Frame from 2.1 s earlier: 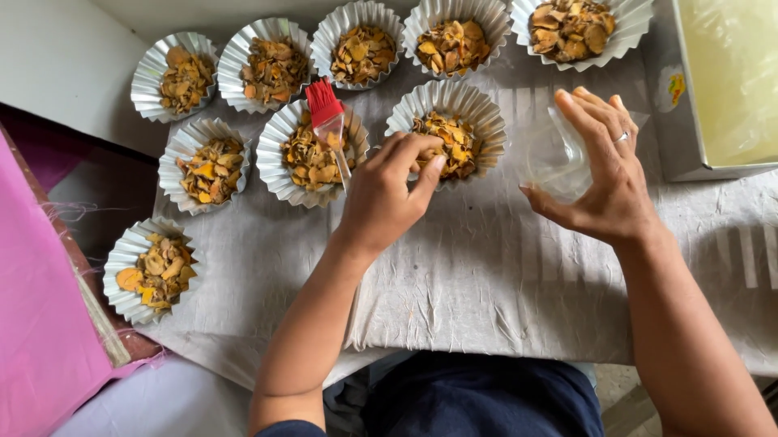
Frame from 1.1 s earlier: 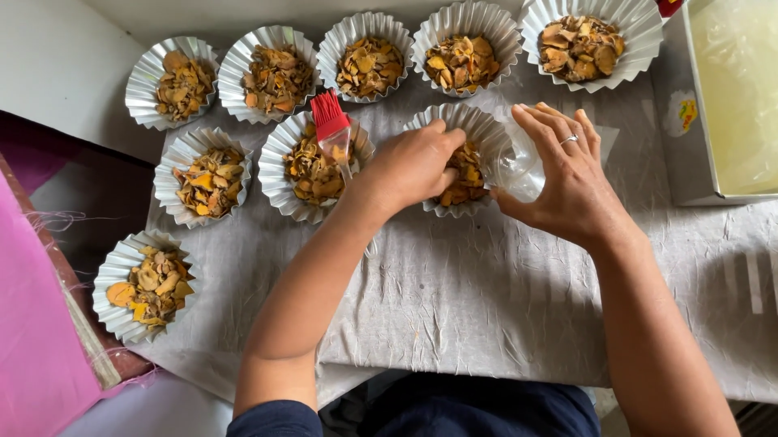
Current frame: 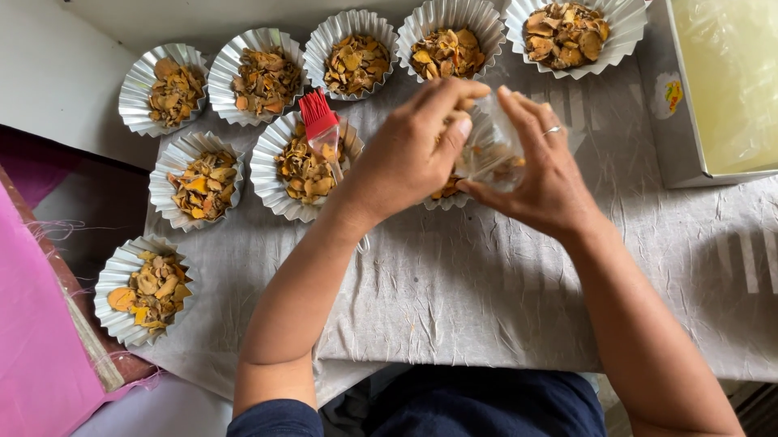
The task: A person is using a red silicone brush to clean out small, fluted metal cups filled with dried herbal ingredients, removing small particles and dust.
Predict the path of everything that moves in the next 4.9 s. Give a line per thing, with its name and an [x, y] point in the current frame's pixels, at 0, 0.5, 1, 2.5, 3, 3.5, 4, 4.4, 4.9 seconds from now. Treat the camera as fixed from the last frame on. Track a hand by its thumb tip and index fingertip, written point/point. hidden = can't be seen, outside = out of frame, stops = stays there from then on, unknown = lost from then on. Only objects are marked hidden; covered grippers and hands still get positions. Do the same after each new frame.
clear plastic pouch: [498, 146] [511, 149] [507, 150] [518, 137] [514, 147] [507, 153] [490, 159] [535, 128] [514, 138]
bunch of dried yellow-brown herb slices: [467, 121] [455, 167] [452, 171] [443, 168] [446, 169] [437, 155] [451, 146] [447, 175] [452, 166]
left hand: [462, 122]/[482, 96] [430, 184]/[449, 157] [434, 174]/[437, 164] [427, 145]/[434, 119] [404, 181]/[424, 172] [430, 164]/[434, 160] [467, 166]/[469, 131] [452, 130]/[460, 107] [420, 185]/[436, 163]
right hand: [467, 193]/[506, 93] [484, 185]/[511, 92] [480, 190]/[501, 100] [481, 184]/[542, 79] [482, 178]/[519, 93] [477, 185]/[505, 98] [460, 196]/[483, 109] [493, 179]/[574, 71] [483, 179]/[535, 85]

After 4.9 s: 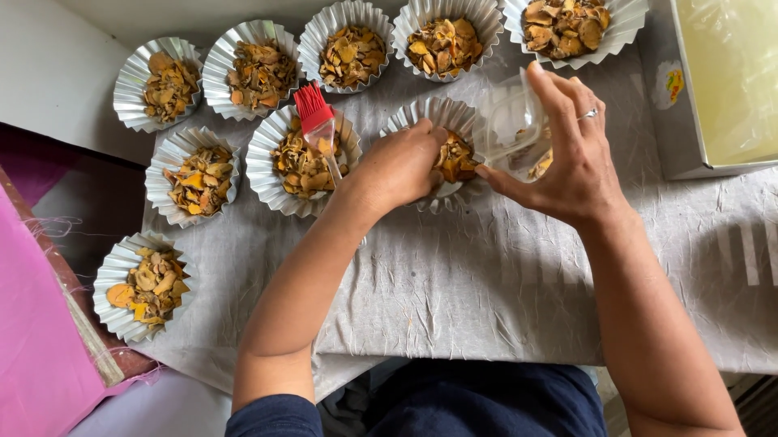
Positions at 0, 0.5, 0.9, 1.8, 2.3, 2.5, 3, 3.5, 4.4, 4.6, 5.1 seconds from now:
clear plastic pouch: [515, 127] [508, 133] [501, 135] [515, 122] [515, 123] [512, 122] [504, 136] [483, 145] [526, 115] [518, 121] [516, 125]
bunch of dried yellow-brown herb slices: [452, 158] [444, 160] [422, 120] [440, 166] [451, 160] [453, 159] [432, 134] [466, 139] [523, 121] [517, 124] [515, 127]
left hand: [420, 177]/[436, 155] [410, 168]/[438, 141] [441, 129]/[426, 110] [443, 112]/[452, 92] [431, 178]/[446, 154] [449, 175]/[445, 155] [441, 154]/[435, 144] [465, 131]/[465, 105] [422, 169]/[435, 144] [381, 193]/[433, 153] [407, 179]/[440, 141]
right hand: [483, 170]/[537, 73] [482, 174]/[519, 81] [471, 175]/[510, 85] [483, 158]/[544, 63] [487, 155]/[537, 67] [485, 160]/[531, 70] [478, 174]/[510, 82] [461, 184]/[491, 95] [491, 158]/[559, 51] [491, 163]/[550, 57] [496, 167]/[540, 63]

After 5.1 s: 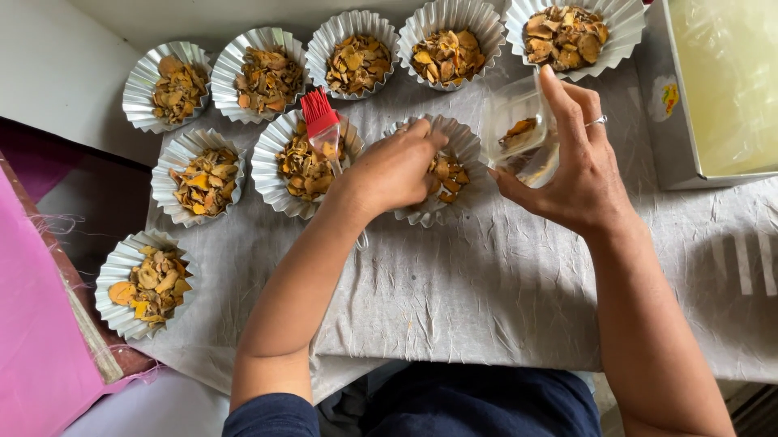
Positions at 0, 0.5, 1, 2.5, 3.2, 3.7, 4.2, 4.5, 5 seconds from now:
clear plastic pouch: [520, 131] [512, 137] [504, 142] [510, 132] [501, 144] [501, 140] stops
bunch of dried yellow-brown herb slices: [519, 134] [514, 139] [506, 145] [508, 136] [499, 149] [493, 139] [498, 135] stops
left hand: [412, 182]/[445, 146] [403, 188]/[437, 146] [402, 172]/[443, 153] [430, 182]/[444, 167] [443, 140]/[442, 136] [446, 124]/[446, 119] [415, 184]/[426, 185] [407, 198]/[432, 162] [407, 178]/[459, 149]
right hand: [500, 172]/[545, 72] [499, 176]/[532, 80] [490, 181]/[518, 87] [494, 172]/[535, 78] [486, 181]/[518, 89] [478, 182]/[521, 84] [486, 176]/[530, 81] stops

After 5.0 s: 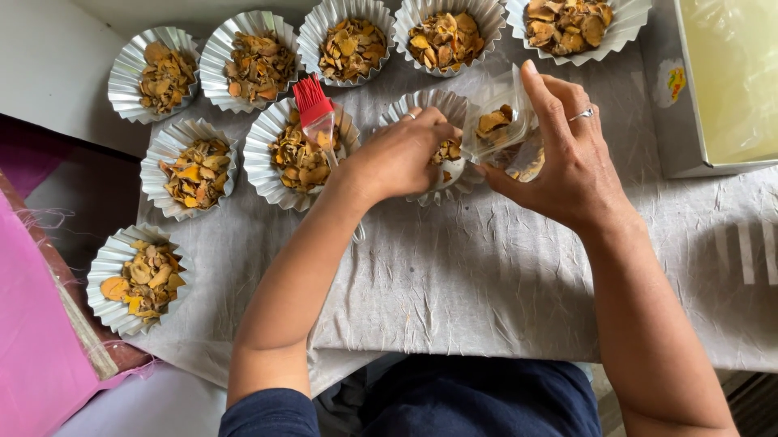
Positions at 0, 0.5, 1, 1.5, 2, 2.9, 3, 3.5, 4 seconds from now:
clear plastic pouch: [503, 126] [501, 128] [499, 130] [496, 134] [522, 120] [511, 126] [511, 125] [495, 134] [508, 126]
bunch of dried yellow-brown herb slices: [497, 124] [494, 126] [491, 128] [487, 132] [514, 117] [505, 121] [505, 121] [488, 133] [500, 124]
left hand: [403, 170]/[456, 139] [417, 179]/[444, 159] [418, 168]/[441, 148] [432, 129]/[451, 126] [418, 124]/[437, 117] [416, 162]/[438, 153] [414, 154]/[441, 149] [458, 109]/[458, 91] [440, 168]/[431, 139]
right hand: [485, 168]/[527, 69] [483, 167]/[522, 72] [481, 169]/[519, 74] [479, 175]/[514, 80] [497, 160]/[550, 59] [495, 162]/[539, 65] [495, 162]/[539, 66] [482, 173]/[518, 78] [489, 165]/[534, 69]

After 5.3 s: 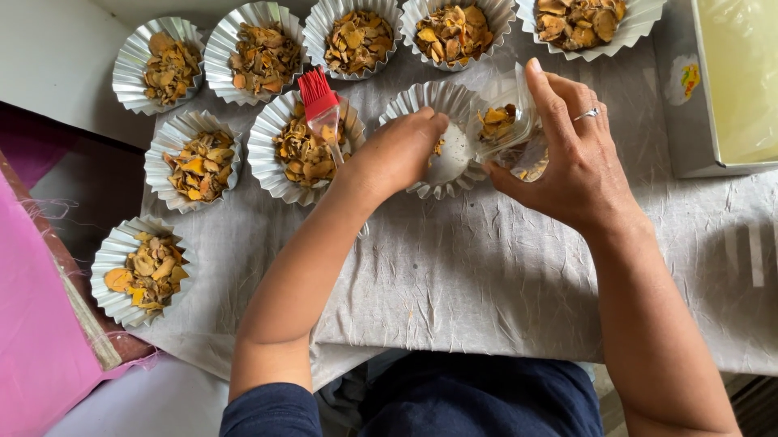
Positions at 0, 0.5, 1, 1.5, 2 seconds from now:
left hand: [403, 161]/[435, 147] [415, 156]/[435, 152] [436, 112]/[440, 122] [451, 108]/[460, 92] [425, 153]/[440, 155]

